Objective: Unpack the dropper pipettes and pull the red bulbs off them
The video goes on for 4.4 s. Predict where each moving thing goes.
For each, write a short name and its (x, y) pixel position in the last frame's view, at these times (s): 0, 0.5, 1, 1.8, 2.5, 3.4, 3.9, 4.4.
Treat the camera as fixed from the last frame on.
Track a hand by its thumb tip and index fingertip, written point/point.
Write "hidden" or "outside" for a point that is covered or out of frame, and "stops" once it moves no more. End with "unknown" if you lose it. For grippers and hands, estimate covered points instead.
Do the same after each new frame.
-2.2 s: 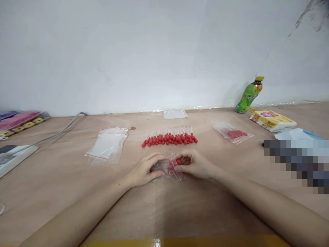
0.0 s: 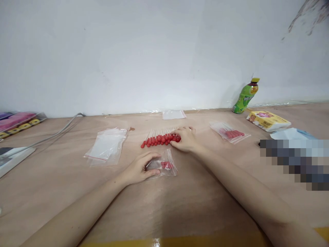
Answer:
clear zip bag: (162, 165) (164, 165) (164, 171) (166, 171) (162, 177) (161, 172) (160, 172) (165, 172)
bunch of red-bulb dropper pipettes: (162, 165) (162, 165) (164, 170) (176, 161) (163, 154) (144, 138) (141, 135) (145, 138)
left hand: (160, 172)/(162, 157) (160, 173)/(163, 157) (162, 177)/(168, 159) (163, 181)/(169, 160) (163, 149)/(169, 156) (154, 137)/(146, 136) (148, 132)/(144, 135) (163, 172)/(166, 156)
right hand: (172, 141)/(171, 135) (178, 157)/(177, 158) (169, 182)/(168, 173) (182, 168)/(176, 158) (173, 163)/(164, 160) (176, 168)/(170, 165) (174, 174)/(169, 169) (181, 178)/(181, 174)

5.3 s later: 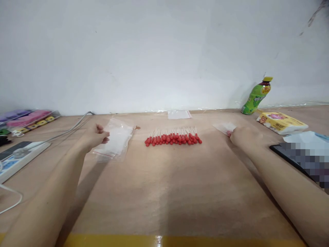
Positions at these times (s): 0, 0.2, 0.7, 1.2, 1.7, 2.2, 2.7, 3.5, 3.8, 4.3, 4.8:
clear zip bag: (116, 137) (115, 144) hidden hidden hidden hidden hidden hidden hidden hidden hidden
clear zip bag: (226, 129) (235, 121) (163, 170) (171, 172) (170, 177) (169, 176) (169, 176) (171, 177) (167, 172) (172, 168) (172, 167)
left hand: (113, 134)/(104, 131) (112, 141)/(101, 137) (147, 142)/(143, 142) (168, 165)/(169, 163) (180, 161)/(184, 163) (180, 161)/(183, 163) (183, 168)/(183, 164) (181, 165)/(179, 166) (175, 156)/(176, 158) (177, 176)/(180, 155) (176, 169)/(175, 154)
right hand: (231, 133)/(235, 135) (237, 119)/(240, 122) (180, 167)/(173, 166) (186, 157)/(188, 162) (183, 168)/(181, 169) (183, 166)/(182, 170) (182, 165)/(186, 169) (183, 165)/(184, 169) (185, 163)/(186, 158) (181, 164)/(176, 160) (182, 175)/(181, 160)

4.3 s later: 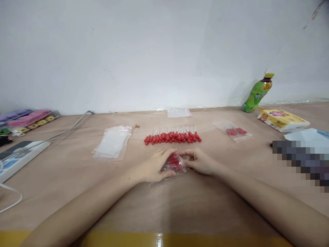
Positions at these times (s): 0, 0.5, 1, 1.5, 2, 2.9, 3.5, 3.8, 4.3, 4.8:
bunch of red-bulb dropper pipettes: (173, 161) (174, 160) (180, 158) (184, 158) (206, 128) (142, 135) (139, 137) (142, 136) stops
bunch of red-bulb dropper pipettes: (174, 167) (173, 165) (172, 166) (172, 166) (172, 166) (172, 166) (172, 166) (172, 166) (170, 166) (182, 158)
left hand: (176, 174)/(179, 154) (175, 168)/(175, 152) (176, 173)/(177, 156) (174, 172)/(175, 156) (171, 155)/(172, 150) (150, 134)/(146, 136) (145, 134)/(142, 134) (162, 156)/(166, 152) (167, 172)/(172, 156) (167, 174)/(174, 158)
right hand: (180, 163)/(175, 159) (181, 174)/(180, 158) (180, 163)/(182, 158) (187, 156)/(190, 153) (212, 127)/(215, 127) (182, 165)/(182, 164) (182, 165)/(179, 165) (181, 167)/(177, 165) (177, 173)/(176, 167) (188, 154)/(188, 153)

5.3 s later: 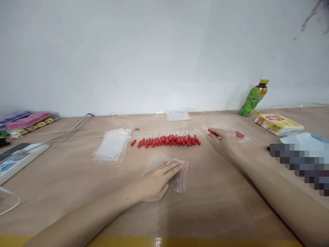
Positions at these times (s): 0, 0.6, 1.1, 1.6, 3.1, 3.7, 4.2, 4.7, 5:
clear zip bag: (169, 175) (169, 177) (148, 154) (113, 146) hidden hidden hidden hidden hidden
clear zip bag: (234, 134) (234, 134) (225, 130) (216, 121) (164, 181) (163, 181) (162, 175) (169, 170) (172, 168)
bunch of red-bulb dropper pipettes: (210, 130) (200, 138) stops
bunch of red-bulb dropper pipettes: hidden hidden hidden (224, 122) (167, 174) (167, 174) (166, 166) (168, 166) (172, 165)
bunch of red-bulb dropper pipettes: hidden hidden hidden hidden (165, 180) (165, 181) (165, 176) (169, 175) (173, 170)
left hand: (167, 181)/(183, 168) (174, 164)/(174, 160) (148, 141)/(143, 142) (115, 129)/(112, 123) (176, 163)/(180, 164) (173, 163)/(175, 170) (168, 156)/(175, 159) (166, 180)/(169, 158) (170, 171)/(173, 156)
right hand: (211, 133)/(208, 129) (202, 140)/(200, 138) (227, 137)/(229, 140) (227, 124)/(225, 119) (186, 169)/(187, 173) (182, 166)/(181, 170) (184, 173)/(184, 175) (176, 173)/(174, 168) (179, 180)/(174, 163)

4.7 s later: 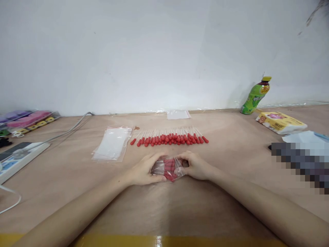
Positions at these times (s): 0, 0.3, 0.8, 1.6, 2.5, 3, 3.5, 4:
clear zip bag: (168, 169) (170, 167) (172, 164) (173, 164) (174, 163) (172, 166) (174, 169) (175, 168)
bunch of red-bulb dropper pipettes: (168, 165) (171, 164) (179, 159) (217, 120) (195, 137) hidden hidden hidden
bunch of red-bulb dropper pipettes: (168, 174) (172, 169) (174, 166) (174, 166) (174, 166) (174, 164) (180, 162) (186, 159)
left hand: (165, 179)/(168, 156) (170, 170)/(173, 155) (171, 170)/(172, 156) (171, 170)/(172, 157) (171, 170)/(172, 158) (171, 167)/(173, 157) (168, 183)/(175, 154) (168, 183)/(175, 157)
right hand: (176, 172)/(174, 167) (179, 179)/(174, 162) (180, 167)/(177, 158) (220, 123)/(221, 119) (196, 145)/(196, 145) (177, 169)/(176, 167) (181, 162)/(184, 164) (185, 156)/(189, 157)

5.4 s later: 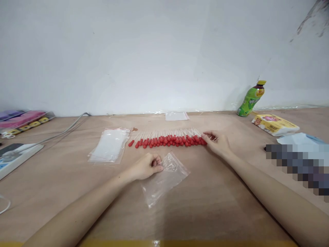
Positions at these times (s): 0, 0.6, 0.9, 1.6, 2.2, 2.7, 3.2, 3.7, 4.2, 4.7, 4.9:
clear zip bag: (164, 178) (110, 144) (113, 146) (109, 161) stops
red rubber pipette bulb: (131, 143) (131, 143) (131, 143) (150, 146) (165, 161) (168, 164) (167, 164) (155, 158) (143, 152) (138, 152) (138, 146)
clear glass pipette tube: (137, 136) (137, 136) (137, 136) (165, 141) (172, 161) (173, 164) (174, 164) (180, 158) (180, 151) (176, 159) (176, 159)
left hand: (164, 167)/(159, 165) (113, 139)/(104, 134) (119, 130)/(115, 129) (151, 146)/(149, 146) (168, 163)/(169, 160) (169, 164)/(168, 166) (168, 165)/(167, 167) (159, 161)/(163, 160) (145, 153)/(145, 151) (146, 153)/(140, 150) (147, 148)/(142, 147)
right hand: (202, 135)/(203, 135) (207, 134)/(206, 137) (208, 134)/(207, 137) (201, 140)/(201, 134) (174, 163)/(172, 160) (175, 164)/(176, 165) (177, 165)/(176, 164) (183, 160)/(180, 159) (184, 155)/(181, 157) (174, 172)/(171, 156) (174, 172)/(170, 156)

